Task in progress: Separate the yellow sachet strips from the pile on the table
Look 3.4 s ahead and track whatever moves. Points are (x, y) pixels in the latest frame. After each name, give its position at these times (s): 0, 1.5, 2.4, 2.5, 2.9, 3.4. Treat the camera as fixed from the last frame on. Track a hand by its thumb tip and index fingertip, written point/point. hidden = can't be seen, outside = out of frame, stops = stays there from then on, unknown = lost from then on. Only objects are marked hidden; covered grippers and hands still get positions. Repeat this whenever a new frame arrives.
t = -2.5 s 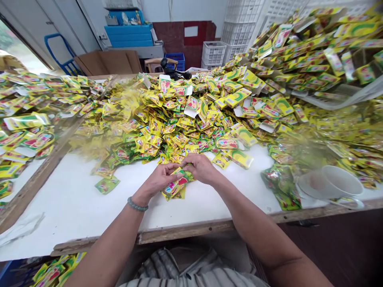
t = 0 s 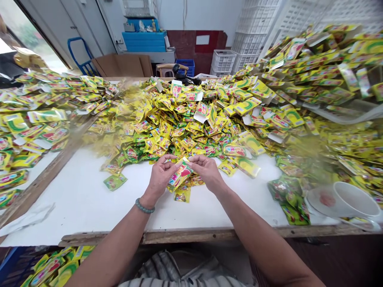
right hand: (185, 163)/(187, 163) (192, 158)/(191, 161) (193, 158)/(195, 163) (193, 158)/(196, 164) (191, 162)/(188, 163) (190, 164)/(187, 167)

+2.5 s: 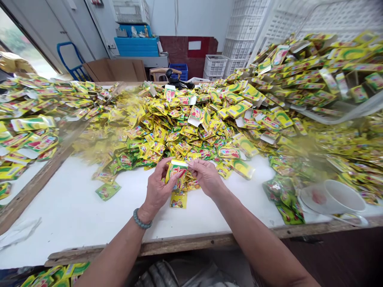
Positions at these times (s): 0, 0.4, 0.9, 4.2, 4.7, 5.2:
yellow printed carton: hidden hidden hidden (178, 154) (182, 157) (153, 187)
left hand: (179, 175)/(173, 160) (176, 172)/(171, 163) (177, 174)/(175, 162) (178, 160)/(175, 158) (175, 167)/(174, 158) (141, 191)/(140, 187)
right hand: (188, 163)/(191, 169) (186, 167)/(184, 169) (186, 170)/(182, 172) unknown

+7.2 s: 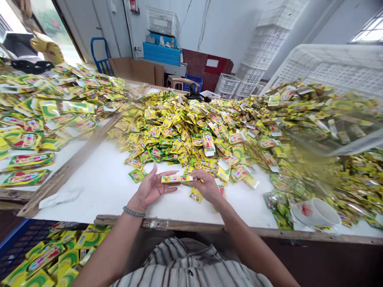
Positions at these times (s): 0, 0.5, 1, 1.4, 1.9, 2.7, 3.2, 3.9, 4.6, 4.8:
yellow printed carton: (177, 179) (168, 178) (174, 187) (174, 188) (170, 186) (171, 190) (173, 189) stops
small yellow sachet: hidden (183, 161) (189, 171) (186, 175) hidden hidden hidden hidden hidden hidden
small green sachet: hidden (189, 180) (189, 180) (189, 180) (189, 180) (187, 176) (190, 170) (185, 175) hidden hidden
left hand: (162, 167)/(177, 173) (170, 174)/(167, 172) (178, 181)/(176, 178) (179, 183)/(176, 180) (176, 181)/(172, 174) (178, 183)/(177, 175) (179, 182)/(178, 174) (181, 183)/(180, 174) (180, 182)/(180, 173) (179, 180)/(178, 172)
right hand: (189, 181)/(189, 182) (183, 161)/(185, 162) (188, 172)/(186, 169) (185, 178)/(184, 171) (189, 180)/(186, 175) (186, 174)/(184, 172) (188, 169)/(191, 169) (185, 174)/(190, 176) (178, 180)/(177, 187) (177, 179)/(178, 178)

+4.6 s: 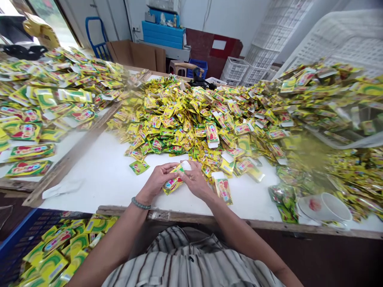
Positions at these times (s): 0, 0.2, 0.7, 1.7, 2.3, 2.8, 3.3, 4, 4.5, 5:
yellow printed carton: (174, 181) (176, 180) (174, 173) (176, 182) (176, 182) (163, 197) hidden hidden hidden hidden
yellow printed carton: (223, 190) (223, 190) (223, 190) (223, 190) (223, 190) (223, 190) (196, 183) (119, 186) (149, 183) (172, 181)
small green sachet: (139, 167) (139, 167) (139, 167) (139, 167) (139, 167) (139, 167) (139, 167) (172, 167) (194, 166) (187, 165)
left hand: (182, 175)/(182, 165) (181, 173)/(180, 164) (177, 166)/(173, 157) (180, 173)/(173, 164) (180, 171)/(176, 164) (171, 187)/(168, 171) (151, 205)/(148, 192) (134, 173)/(125, 166) unknown
right hand: (181, 173)/(179, 180) (179, 171)/(180, 171) (181, 172)/(181, 163) (183, 171)/(180, 172) (186, 175)/(181, 173) (185, 189)/(183, 177) (191, 190)/(200, 172) (161, 175)/(153, 173) (203, 167)/(202, 158) (197, 167)/(191, 157)

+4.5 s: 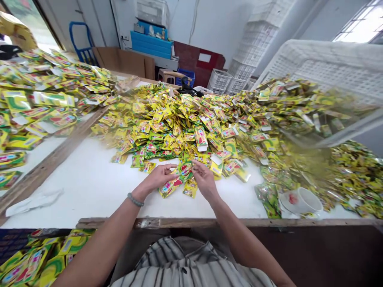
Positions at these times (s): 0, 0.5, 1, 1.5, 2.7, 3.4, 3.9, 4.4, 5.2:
yellow printed carton: (140, 187) (163, 184) (145, 184) (127, 182) (171, 177) (173, 174) (173, 173) (175, 167) (173, 176)
small green sachet: (184, 169) (177, 168) (158, 169) (136, 162) hidden hidden hidden hidden hidden
small green sachet: hidden hidden hidden (154, 170) (175, 164) (179, 160) hidden hidden hidden
right hand: (193, 169)/(192, 160) (187, 169)/(181, 159) (165, 167)/(159, 161) (159, 174)/(153, 173) (179, 166)/(178, 168) (179, 166)/(179, 159) (176, 169)/(177, 164) (178, 164)/(182, 158) (180, 164)/(175, 168)

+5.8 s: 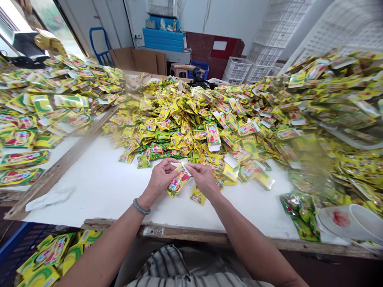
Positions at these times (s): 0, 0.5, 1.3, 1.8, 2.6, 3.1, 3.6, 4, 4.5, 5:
yellow printed carton: (179, 181) (178, 182) (164, 188) (49, 215) (49, 215) (49, 215) (49, 215) (49, 215) hidden hidden
small green sachet: hidden hidden hidden hidden (191, 165) (194, 173) (188, 168) (193, 175) (209, 160) hidden
small yellow sachet: hidden hidden hidden hidden hidden (206, 161) (206, 162) (196, 166) (220, 154) (232, 153)
left hand: (184, 169)/(178, 163) (182, 168)/(176, 162) (173, 175)/(172, 166) unknown
right hand: (186, 166)/(181, 166) (187, 169)/(182, 169) (180, 179)/(174, 174) (199, 162)/(200, 156) (207, 177)/(205, 179) (205, 164)/(201, 160) (203, 166)/(207, 160) (199, 168)/(203, 160) (222, 156)/(220, 159) (231, 153)/(229, 154)

